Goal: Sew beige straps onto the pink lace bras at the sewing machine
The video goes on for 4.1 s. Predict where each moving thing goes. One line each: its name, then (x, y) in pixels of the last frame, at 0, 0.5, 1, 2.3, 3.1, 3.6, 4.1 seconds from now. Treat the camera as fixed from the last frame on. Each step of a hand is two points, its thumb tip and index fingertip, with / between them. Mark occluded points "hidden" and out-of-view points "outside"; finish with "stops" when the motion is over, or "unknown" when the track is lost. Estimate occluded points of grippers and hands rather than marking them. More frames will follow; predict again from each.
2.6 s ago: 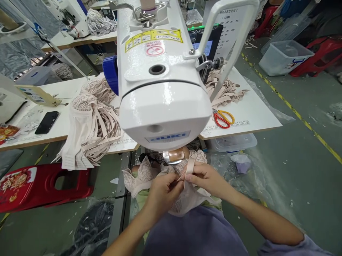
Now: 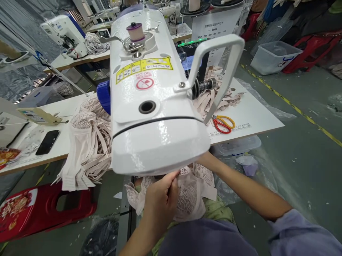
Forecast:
pink lace bra: (190, 193) (191, 189) (189, 187) (195, 184) (182, 183) (185, 183) (194, 202)
left hand: (173, 179)/(178, 169) (173, 181)/(179, 172) (169, 184)/(170, 171) (179, 182)/(175, 168) (176, 176)/(162, 166) (173, 177)/(163, 168) (167, 201)/(168, 205)

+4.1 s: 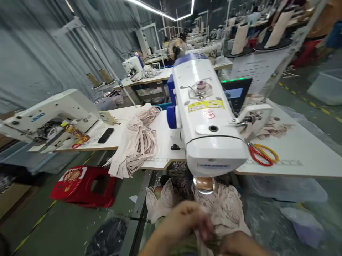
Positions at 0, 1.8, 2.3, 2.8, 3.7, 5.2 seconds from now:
pink lace bra: (219, 220) (241, 211) (243, 205) (210, 205) (199, 202) (211, 205)
beige strap: hidden hidden hidden hidden (212, 208) (215, 201)
right hand: (220, 246)/(226, 255) (208, 194)/(211, 194) (210, 218)/(208, 209) (228, 203)/(221, 201) (212, 210)/(213, 216) (216, 208)/(217, 211)

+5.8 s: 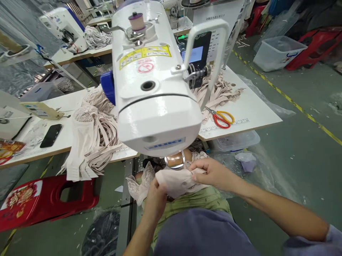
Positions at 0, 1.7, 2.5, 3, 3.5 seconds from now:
pink lace bra: (179, 181) (182, 175) (184, 174) (188, 175) (188, 174)
beige strap: (193, 173) (176, 162) hidden hidden hidden
left hand: (169, 177)/(174, 174) (170, 175)/(176, 161) (176, 172)/(173, 157) (177, 171)/(174, 155) (177, 172)/(174, 153)
right hand: (191, 178)/(190, 178) (186, 159)/(179, 160) unknown

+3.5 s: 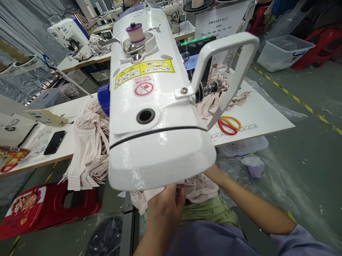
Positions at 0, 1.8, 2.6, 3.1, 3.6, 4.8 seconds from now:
pink lace bra: (192, 190) (193, 185) (188, 183) (199, 189) (186, 195) (180, 200)
red and yellow scissors: (228, 125) (228, 125) (228, 125) (228, 125) (239, 141) (203, 212)
right hand: (184, 148)/(180, 140) (181, 192)/(181, 179) (181, 192)/(179, 185) (209, 144)/(203, 145) (236, 140)/(237, 135) (209, 218)/(198, 200)

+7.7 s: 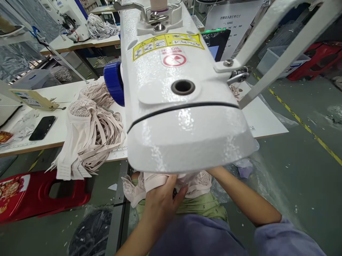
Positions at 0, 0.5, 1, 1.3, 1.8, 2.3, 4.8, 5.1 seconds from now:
pink lace bra: (187, 183) (188, 183) (186, 183) (189, 182) (186, 178) (180, 184) (142, 199) (192, 211)
beige strap: hidden hidden (181, 175) (184, 173) (183, 165) (190, 159) hidden hidden
left hand: (183, 186)/(178, 167) (180, 186)/(176, 163) (177, 188)/(174, 167) (180, 187)/(178, 165) (179, 186)/(173, 163) (193, 200)/(180, 177) unknown

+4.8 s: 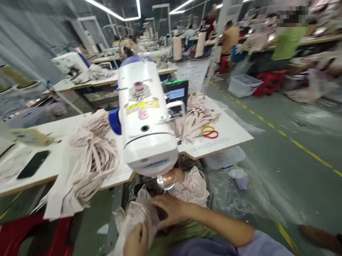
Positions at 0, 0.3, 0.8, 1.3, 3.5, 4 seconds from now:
pink lace bra: (138, 219) (184, 221) (206, 205) (190, 191) (177, 206) (179, 206)
beige strap: hidden hidden (188, 125) (196, 150) hidden hidden
right hand: (159, 220)/(155, 211) (180, 246)/(190, 229) (186, 129)/(188, 130) (190, 144)/(192, 144) unknown

